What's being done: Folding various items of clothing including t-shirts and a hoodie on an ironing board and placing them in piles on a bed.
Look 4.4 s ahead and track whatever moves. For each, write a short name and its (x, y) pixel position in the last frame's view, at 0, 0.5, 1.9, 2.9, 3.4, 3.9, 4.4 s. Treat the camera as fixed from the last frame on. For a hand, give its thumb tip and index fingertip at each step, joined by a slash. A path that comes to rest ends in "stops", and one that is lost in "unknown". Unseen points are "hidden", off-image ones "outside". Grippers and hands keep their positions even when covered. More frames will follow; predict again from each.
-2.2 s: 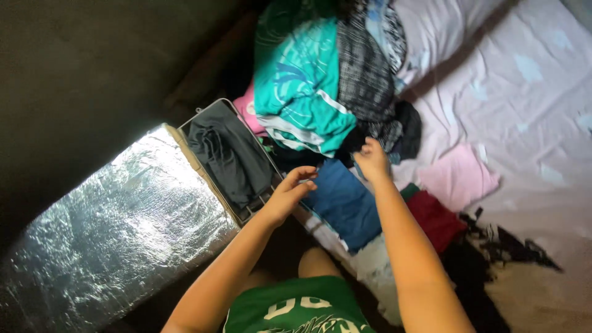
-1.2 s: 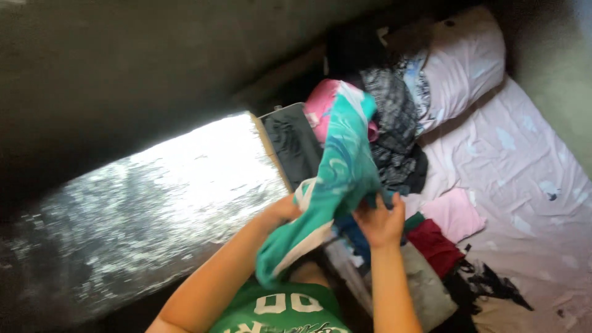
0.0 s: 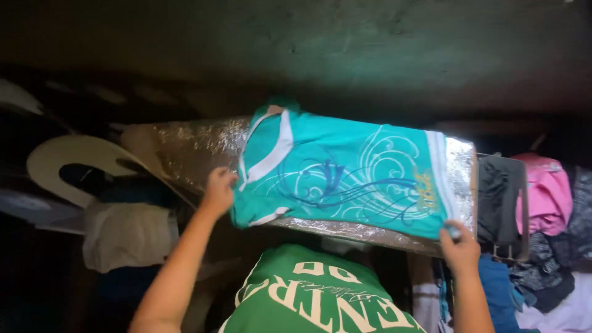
teal patterned t-shirt: (344, 174) (343, 175) (343, 175) (375, 197) (338, 194) (390, 221) (421, 300)
left hand: (229, 184)/(235, 177) (229, 221)/(243, 208) (227, 126)/(226, 120) (263, 196)/(259, 178) (303, 218)/(297, 187) (334, 196)/(334, 179) (382, 258)/(389, 239)
right hand: (441, 232)/(447, 222) (456, 239)/(449, 223) (452, 171)/(451, 162) (471, 210)/(477, 193) (298, 211)/(317, 186) (420, 253)/(418, 232) (420, 329)/(426, 318)

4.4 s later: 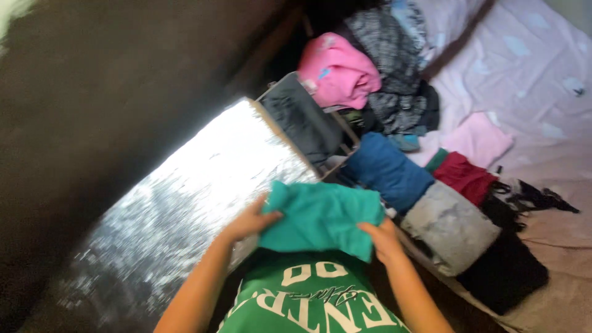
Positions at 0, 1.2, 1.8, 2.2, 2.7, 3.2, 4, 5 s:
teal patterned t-shirt: (322, 219) (407, 154) (395, 155) stops
bright pink printed t-shirt: (338, 71) (338, 71) (373, 68) (480, 67) (317, 190) (143, 190) (196, 214) (207, 211)
left hand: (281, 215)/(280, 192) (388, 170)/(386, 146) (342, 66)/(340, 63) (427, 86)/(426, 88) (312, 111)/(327, 80) (62, 159)/(56, 151) (184, 284)/(184, 276) (167, 217)/(159, 207)
right hand: (359, 225)/(360, 210) (395, 202)/(393, 190) (382, 179)/(385, 168) (402, 97)/(444, 79) (335, 118)/(329, 95) (239, 100)/(225, 90) (334, 160)/(326, 156) (253, 120)/(239, 111)

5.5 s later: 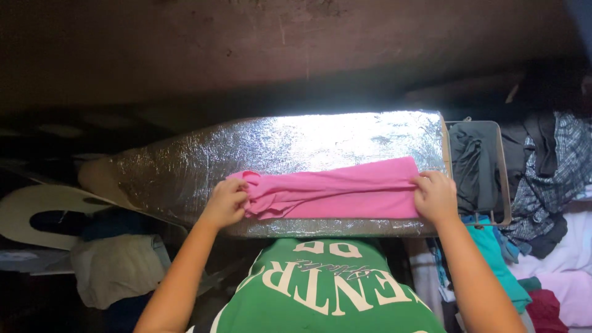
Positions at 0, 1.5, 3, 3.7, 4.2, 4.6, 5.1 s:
bright pink printed t-shirt: (331, 191) (300, 191) (469, 290) (463, 285) stops
gray-black plaid pants: (553, 176) (553, 176) (553, 176) outside outside outside outside
left hand: (243, 204)/(242, 201) (268, 183)/(254, 172) (446, 276)/(452, 252) (489, 228)/(506, 212) (518, 251)/(534, 222) outside (356, 266)/(380, 253)
right hand: (419, 188)/(416, 182) (338, 181)/(358, 169) (475, 327)/(489, 320) (518, 190)/(546, 185) outside outside outside

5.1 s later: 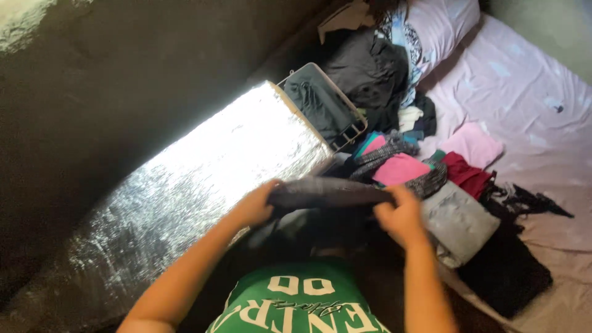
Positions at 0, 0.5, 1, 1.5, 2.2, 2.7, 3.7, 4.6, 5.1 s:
gray-black plaid pants: (333, 194) (361, 218) (431, 187) (469, 268) (349, 208) (331, 208) (393, 251) (391, 253) (356, 235)
left hand: (271, 205)/(283, 181) (326, 266)/(351, 264) (354, 292)/(372, 298) outside (286, 186)/(288, 172) (282, 163)/(297, 155) (336, 253)/(341, 247) (305, 224)/(310, 209) (357, 241)/(349, 243)
right hand: (379, 204)/(381, 193) (419, 224)/(415, 212) (408, 223)/(404, 206) (403, 223)/(399, 200) (423, 208)/(435, 209) (395, 255)/(375, 243) (424, 245)/(425, 235) (494, 275)/(511, 275) (354, 264)/(378, 245)

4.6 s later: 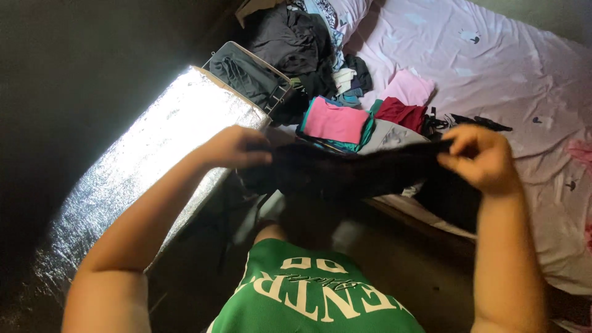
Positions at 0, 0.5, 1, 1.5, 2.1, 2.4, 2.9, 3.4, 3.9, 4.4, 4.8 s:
gray-black plaid pants: (352, 171) (320, 168) (333, 189) (324, 160) (251, 174) (184, 153) (167, 157) (198, 193) (157, 175) (183, 193) (187, 180)
left hand: (268, 167)/(270, 153) (324, 174)/(318, 179) (305, 212)/(300, 186) (288, 166)/(290, 144) (197, 214)/(209, 173) (96, 168)/(95, 173) (89, 150)/(74, 141) (144, 204)/(128, 204) (81, 184)/(61, 178) (150, 246)/(151, 227) (141, 182)/(127, 192)
right hand: (444, 161)/(457, 155) (322, 191)/(338, 167) (360, 185)/(357, 161) (371, 150)/(366, 134) (275, 157)/(256, 148) (135, 91)/(133, 90) (110, 98)/(93, 81) (187, 149)/(191, 135) (121, 132)/(118, 127) (199, 149)/(183, 153) (155, 155)/(160, 145)

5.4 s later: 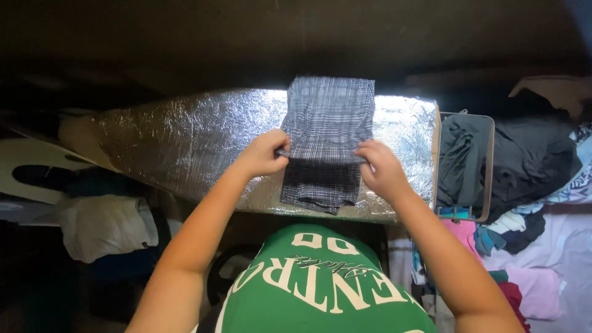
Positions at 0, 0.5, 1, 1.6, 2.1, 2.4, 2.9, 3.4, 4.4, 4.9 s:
gray-black plaid pants: (327, 143) (329, 151) (339, 211) outside outside outside outside outside outside hidden
black garment: hidden hidden hidden hidden (485, 250) (485, 250) (485, 250) (485, 250) (591, 290) (453, 248)
left hand: (282, 158)/(285, 149) (303, 188)/(289, 172) (330, 257)/(316, 250) (384, 317)/(391, 320) (452, 305)/(453, 303) (437, 287)/(436, 286) (423, 266)/(422, 261) (458, 205)/(451, 206) outside (334, 209)/(353, 143)
right hand: (364, 167)/(357, 154) (360, 196)/(369, 203) (366, 241)/(364, 230) outside outside outside (445, 286)/(449, 280) (440, 286)/(441, 281) (571, 311)/(557, 282) (564, 304)/(558, 281)

